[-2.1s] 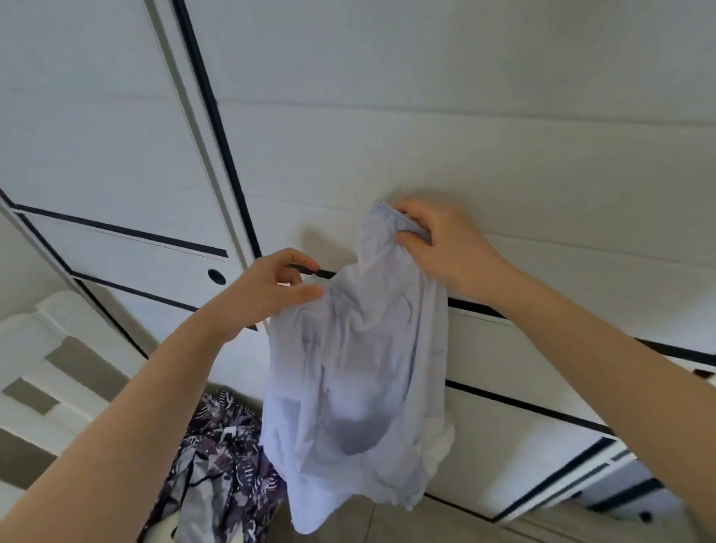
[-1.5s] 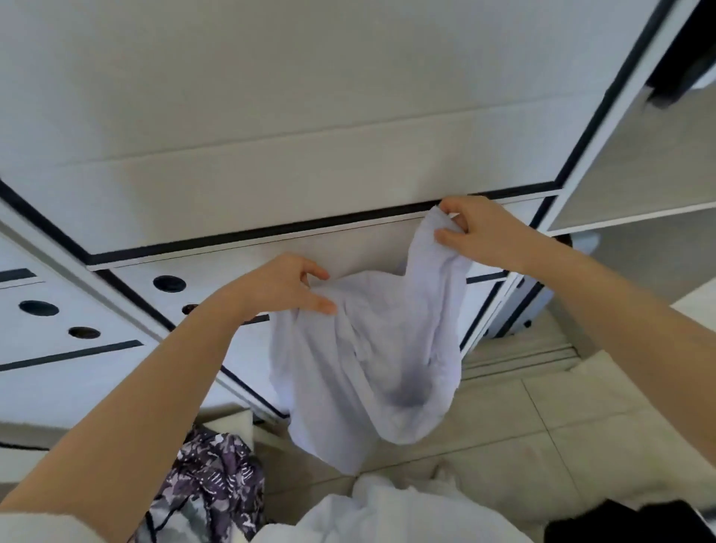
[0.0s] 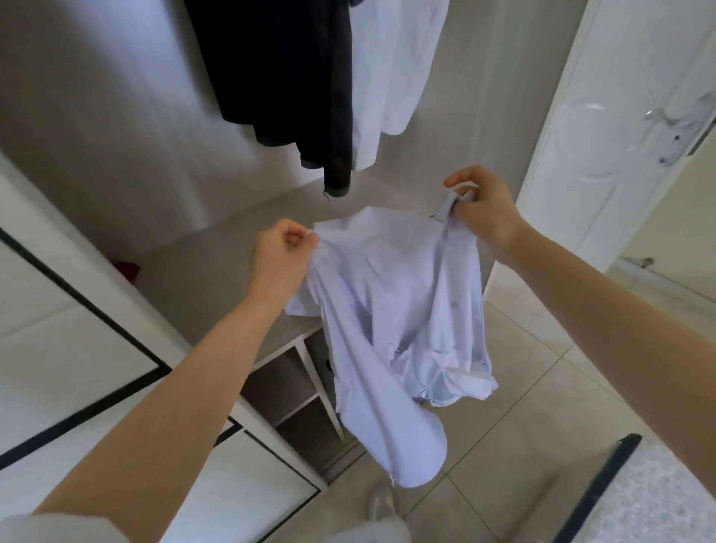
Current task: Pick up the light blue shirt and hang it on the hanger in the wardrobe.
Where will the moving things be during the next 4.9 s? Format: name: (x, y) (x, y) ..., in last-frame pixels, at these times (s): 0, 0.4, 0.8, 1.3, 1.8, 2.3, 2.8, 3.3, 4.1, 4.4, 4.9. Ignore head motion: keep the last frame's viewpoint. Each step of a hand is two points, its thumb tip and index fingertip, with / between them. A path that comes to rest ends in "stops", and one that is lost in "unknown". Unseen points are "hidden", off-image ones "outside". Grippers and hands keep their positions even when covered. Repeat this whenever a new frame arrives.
light blue shirt: (394, 319) (376, 263) (369, 260) (414, 234) (400, 238) (364, 235) (343, 231) (345, 242) (319, 245) (309, 204) (237, 142)
left hand: (313, 235)/(309, 238) (303, 185)/(300, 187) (316, 200)/(314, 196) (376, 198)/(371, 166) (281, 218)/(284, 217) (220, 263)/(220, 273) (304, 310)/(291, 327) (242, 255)/(242, 260) (183, 225)/(192, 184) (54, 60)/(57, 65) outside
right hand: (466, 208)/(449, 185) (397, 158)/(397, 156) (370, 148)/(359, 146) (368, 138)/(352, 137) (376, 171)/(358, 154) (336, 85)/(338, 90) (294, 44)/(298, 37) (300, 76)/(304, 71) (341, 122)/(343, 112) (375, 127)/(366, 116) (292, 2)/outside

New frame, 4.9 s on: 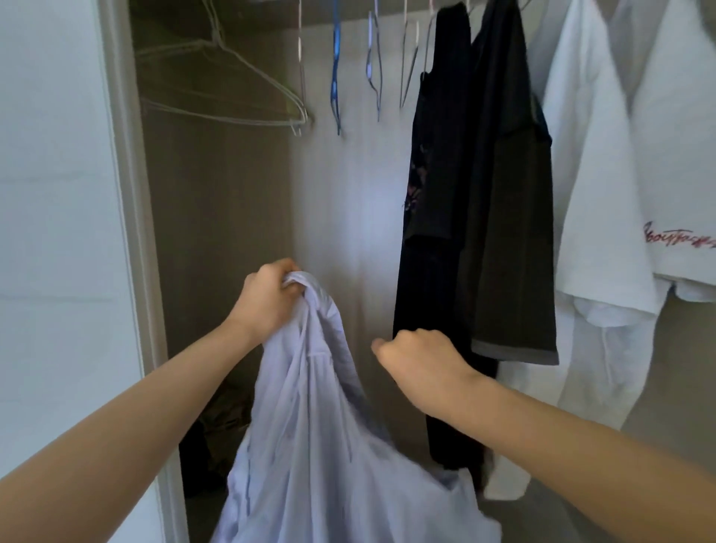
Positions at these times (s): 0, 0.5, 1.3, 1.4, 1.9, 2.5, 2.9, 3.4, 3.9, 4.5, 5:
light blue shirt: (324, 442) (311, 343) (317, 282) (317, 281) (310, 279) (319, 327) (351, 418) outside outside outside (334, 528)
pink wire hanger: (406, 69) (406, 69) (406, 69) (401, 58) (406, 40) (409, 69) (401, 190) (401, 283) (423, 358) (365, 408) (373, 337)
left hand: (294, 279)/(303, 285) (309, 234)/(320, 236) (312, 193)/(322, 193) (314, 195)/(325, 193) (305, 212)/(325, 208) (333, 235)/(327, 249) (349, 260)/(355, 270) (297, 311)/(288, 324) (270, 360)/(270, 371) (315, 357)/(318, 370) (339, 341)/(323, 349)
right hand: (418, 358)/(391, 350) (365, 125)/(373, 133) (398, 26)/(397, 38) (393, 37)/(397, 51) (398, 44)/(390, 61) (410, 85)/(395, 99) (462, 187)/(434, 217) (529, 323)/(492, 328) (578, 410)/(537, 423) (463, 437)/(464, 461) (482, 408)/(469, 433)

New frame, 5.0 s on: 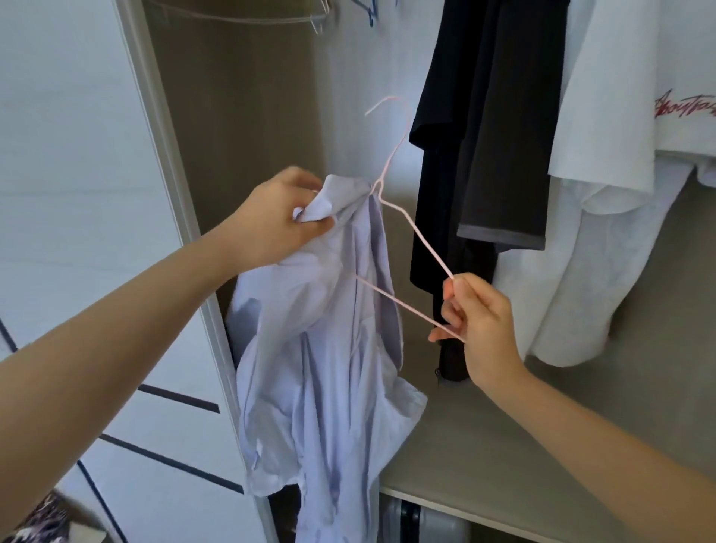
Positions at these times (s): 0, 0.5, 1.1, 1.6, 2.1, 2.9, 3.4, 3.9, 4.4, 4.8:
light blue shirt: (322, 353) (318, 344) (322, 348) (362, 337) (359, 340) (356, 334) (371, 341) (390, 344) (413, 352) (383, 340)
pink wire hanger: (375, 230) (357, 220) (345, 209) (327, 212) (359, 243) (327, 208) (376, 240) (382, 229) (402, 219) (394, 212)
left hand: (328, 220)/(317, 227) (332, 187)/(329, 185) (324, 177)/(318, 175) (306, 183)/(300, 183) (322, 223)/(323, 218) (302, 185)/(287, 199) (354, 210)/(335, 223) (317, 208)/(309, 208) (353, 282)/(348, 278) (350, 229)/(342, 207)
right hand: (454, 281)/(436, 297) (474, 298)/(440, 309) (404, 388)/(409, 394) (525, 197)/(517, 216) (455, 224)/(463, 250) (442, 229)/(462, 234) (425, 202)/(433, 232) (409, 204)/(394, 212) (428, 198)/(436, 218) (420, 188)/(427, 204)

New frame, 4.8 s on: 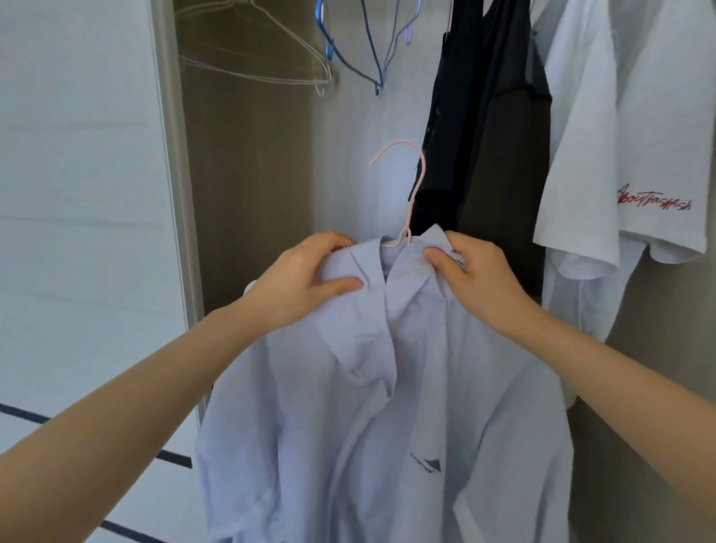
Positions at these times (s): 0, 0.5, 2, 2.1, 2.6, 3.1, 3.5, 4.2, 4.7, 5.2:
light blue shirt: (386, 392) (362, 371) (377, 297) (382, 276) (443, 217) (485, 174) (446, 147) (391, 152) (393, 174) (403, 183)
pink wire hanger: (401, 266) (364, 249) (376, 168) (377, 146) (422, 70) outside outside outside outside outside
left hand: (358, 280)/(352, 258) (309, 233)/(312, 241) (321, 160)/(331, 156) (324, 140)/(332, 142) (380, 86)/(384, 103) (443, 30)/(454, 33) (422, 25)/outside (380, 137)/(388, 132) (387, 149)/(390, 148) (407, 173)/(411, 149)
right hand: (426, 248)/(429, 261) (475, 252)/(476, 270) (471, 153)/(503, 178) (478, 154)/(517, 163) (534, 68)/(517, 92) outside outside outside (427, 16)/outside (437, 59)/(437, 36)

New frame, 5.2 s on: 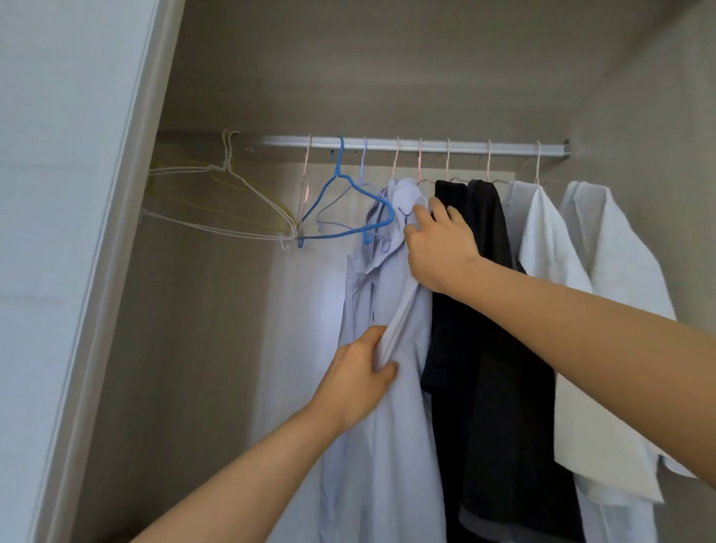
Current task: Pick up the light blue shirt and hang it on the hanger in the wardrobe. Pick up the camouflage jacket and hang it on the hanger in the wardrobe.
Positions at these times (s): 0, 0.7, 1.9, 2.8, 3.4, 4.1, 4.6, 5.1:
light blue shirt: (386, 364) (414, 413) stops
left hand: (394, 357)/(396, 329) outside/(298, 499) unknown
right hand: (419, 246)/(415, 226) (366, 502)/(359, 453) unknown

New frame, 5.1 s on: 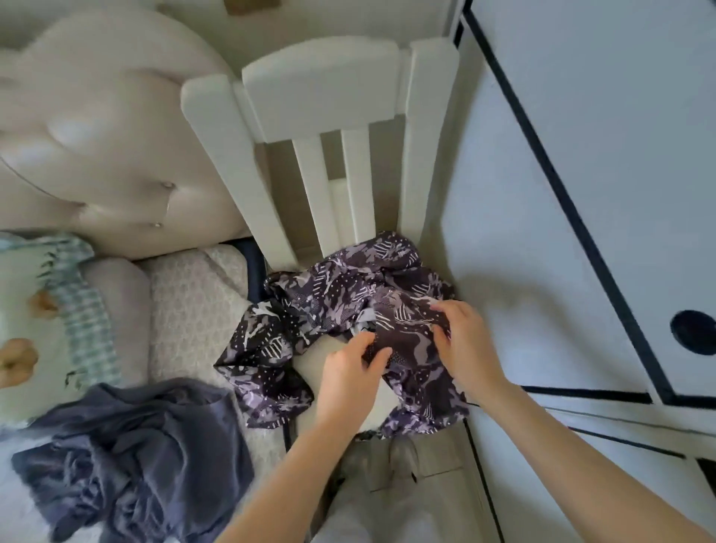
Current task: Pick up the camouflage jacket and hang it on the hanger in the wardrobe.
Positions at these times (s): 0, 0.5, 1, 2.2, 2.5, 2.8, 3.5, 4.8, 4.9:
purple camouflage jacket: (358, 330) (359, 331) (390, 364) outside outside hidden hidden hidden hidden
left hand: (387, 347)/(385, 348) (450, 321)/(440, 338) (404, 302)/(411, 284) unknown
right hand: (437, 326)/(432, 307) (426, 375)/(480, 317) (522, 328)/(504, 330) unknown

